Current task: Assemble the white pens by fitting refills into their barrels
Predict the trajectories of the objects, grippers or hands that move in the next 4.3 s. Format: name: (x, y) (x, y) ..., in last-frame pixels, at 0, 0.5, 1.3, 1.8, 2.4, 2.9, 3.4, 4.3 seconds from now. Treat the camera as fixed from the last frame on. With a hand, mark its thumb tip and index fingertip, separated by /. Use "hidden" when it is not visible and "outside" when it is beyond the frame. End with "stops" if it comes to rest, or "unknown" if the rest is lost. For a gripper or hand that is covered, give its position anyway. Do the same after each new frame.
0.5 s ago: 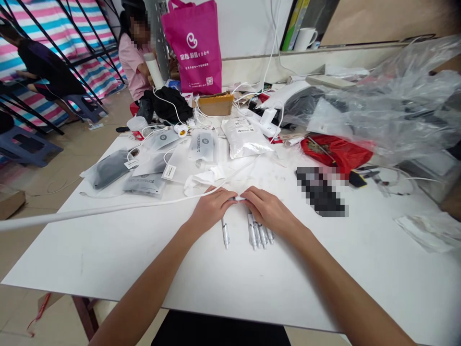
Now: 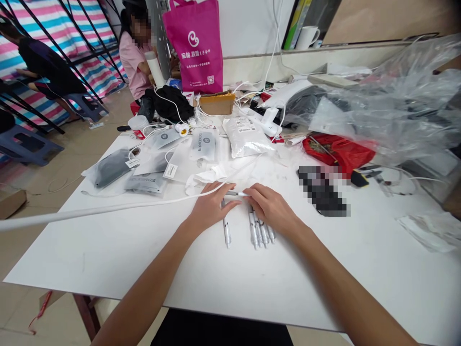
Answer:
white pen with grey grip: (240, 194) (246, 191) (245, 190) (247, 187) (248, 187) (251, 187) (279, 186) (280, 189)
left hand: (239, 200)/(237, 188) (234, 192)/(234, 190) (231, 191)/(233, 188) (233, 191)/(233, 189) (237, 195)/(235, 190) (239, 198)/(237, 198) (238, 197)/(236, 193) (246, 206)/(242, 199)
right hand: (251, 198)/(244, 197) (253, 195)/(247, 192) (254, 193)/(248, 186) (264, 180)/(263, 181) (270, 175)/(266, 177) (268, 176)/(263, 176) (303, 163)/(294, 171) (306, 169)/(300, 186)

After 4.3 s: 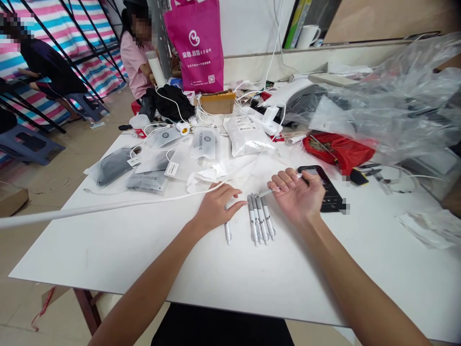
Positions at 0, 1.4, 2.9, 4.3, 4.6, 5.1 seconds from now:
white pen with grey grip: (279, 186) (288, 211) (237, 208) (235, 224) stops
white pen with grey grip: (253, 221) (253, 221) (253, 221) (253, 221) (271, 188) (269, 191)
left hand: (246, 203)/(243, 196) (267, 225)/(265, 220) (227, 193)/(239, 190) (232, 204)/(242, 200) (232, 203)/(242, 198) (242, 198)/(244, 185)
right hand: (305, 166)/(300, 183) (308, 178)/(306, 196) (231, 223)/(232, 217) (245, 207)/(252, 207) (266, 189)/(269, 194) (259, 188)/(257, 186)

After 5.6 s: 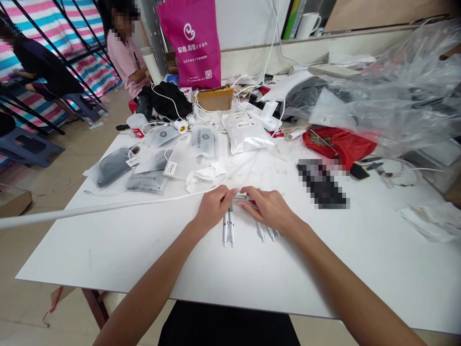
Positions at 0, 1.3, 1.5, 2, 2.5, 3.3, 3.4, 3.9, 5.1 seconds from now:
white pen with grey grip: (244, 198) (242, 191) (244, 186) (248, 181) (246, 186) (248, 183) (246, 184) (244, 188) (241, 193)
left hand: (236, 191)/(228, 205) (232, 185)/(227, 199) (233, 187)/(232, 191) (225, 184)/(233, 180) (230, 189)/(239, 185) (231, 185)/(231, 187) (232, 187)/(232, 187) (236, 190)/(236, 190) (240, 195)/(240, 193)
right hand: (241, 201)/(245, 198) (250, 193)/(244, 192) (255, 190)/(248, 190) (262, 184)/(256, 184) (257, 189)/(251, 188) (260, 186)/(254, 186) (259, 187)/(253, 187) (251, 192)/(246, 190) (249, 195)/(240, 194)

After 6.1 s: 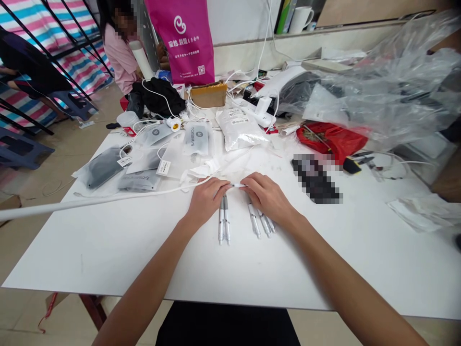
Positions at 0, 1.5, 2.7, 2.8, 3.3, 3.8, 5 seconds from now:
white pen with grey grip: (238, 185) (243, 183) (281, 175) (280, 177) (258, 187) (223, 209) (225, 230)
left hand: (230, 187)/(232, 184) (225, 185)/(231, 183) (230, 188)/(231, 188) (230, 189)/(232, 188) (247, 205)/(246, 204) (226, 180)/(228, 176) (231, 195)/(235, 195)
right hand: (245, 188)/(239, 187) (246, 185)/(245, 181) (306, 152)/(298, 174) (305, 152)/(298, 175) (291, 161)/(272, 188) (230, 229)/(226, 208) (245, 198)/(251, 199)

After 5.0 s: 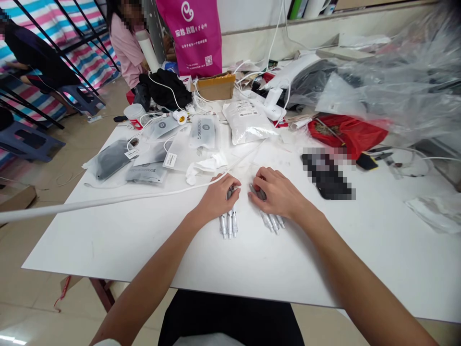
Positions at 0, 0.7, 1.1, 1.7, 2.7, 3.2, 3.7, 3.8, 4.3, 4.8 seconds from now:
white pen with grey grip: (265, 216) (262, 186) (252, 186) (247, 186) (245, 186) (246, 177) (247, 179) (246, 180) (245, 183) (247, 179)
left hand: (237, 189)/(241, 189) (242, 189)/(244, 176) (243, 190)/(239, 196) (238, 183)/(235, 192) (245, 191)/(248, 184) (232, 179)/(238, 178) (236, 181)/(238, 182) (237, 182)/(239, 182) (240, 187)/(243, 184) (234, 180)/(236, 183)
right hand: (252, 192)/(258, 193) (255, 184)/(254, 182) (249, 187)/(249, 185) (245, 190)/(248, 186) (248, 188)/(250, 191) (256, 180)/(252, 180) (253, 182)/(250, 181) (253, 183)/(250, 182) (250, 185)/(248, 186) (253, 182)/(253, 181)

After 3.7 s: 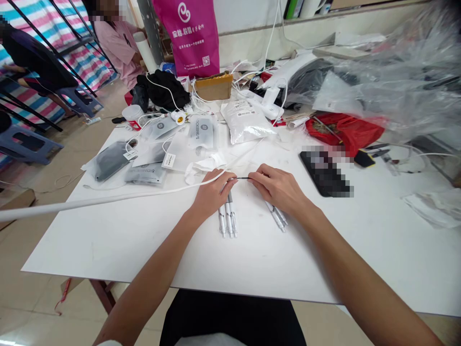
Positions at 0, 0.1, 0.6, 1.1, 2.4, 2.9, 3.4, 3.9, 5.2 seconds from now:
white pen with grey grip: (246, 178) (245, 179) (245, 182) (246, 177) (244, 185) (246, 179) (256, 171) (250, 176) (255, 174)
left hand: (235, 180)/(237, 181) (236, 181)/(238, 181) (239, 186)/(242, 183) (233, 179)/(235, 182) (242, 189)/(243, 184) (238, 182)/(237, 182) (243, 185)/(248, 180) (248, 185)/(250, 182) (246, 183)/(248, 184)
right hand: (252, 181)/(249, 180) (252, 181)/(249, 180) (249, 184)/(247, 185) (253, 180)/(252, 180) (247, 188)/(242, 188) (247, 182)/(249, 178) (261, 171)/(262, 156) (259, 175)/(266, 155) (272, 166)/(284, 150)

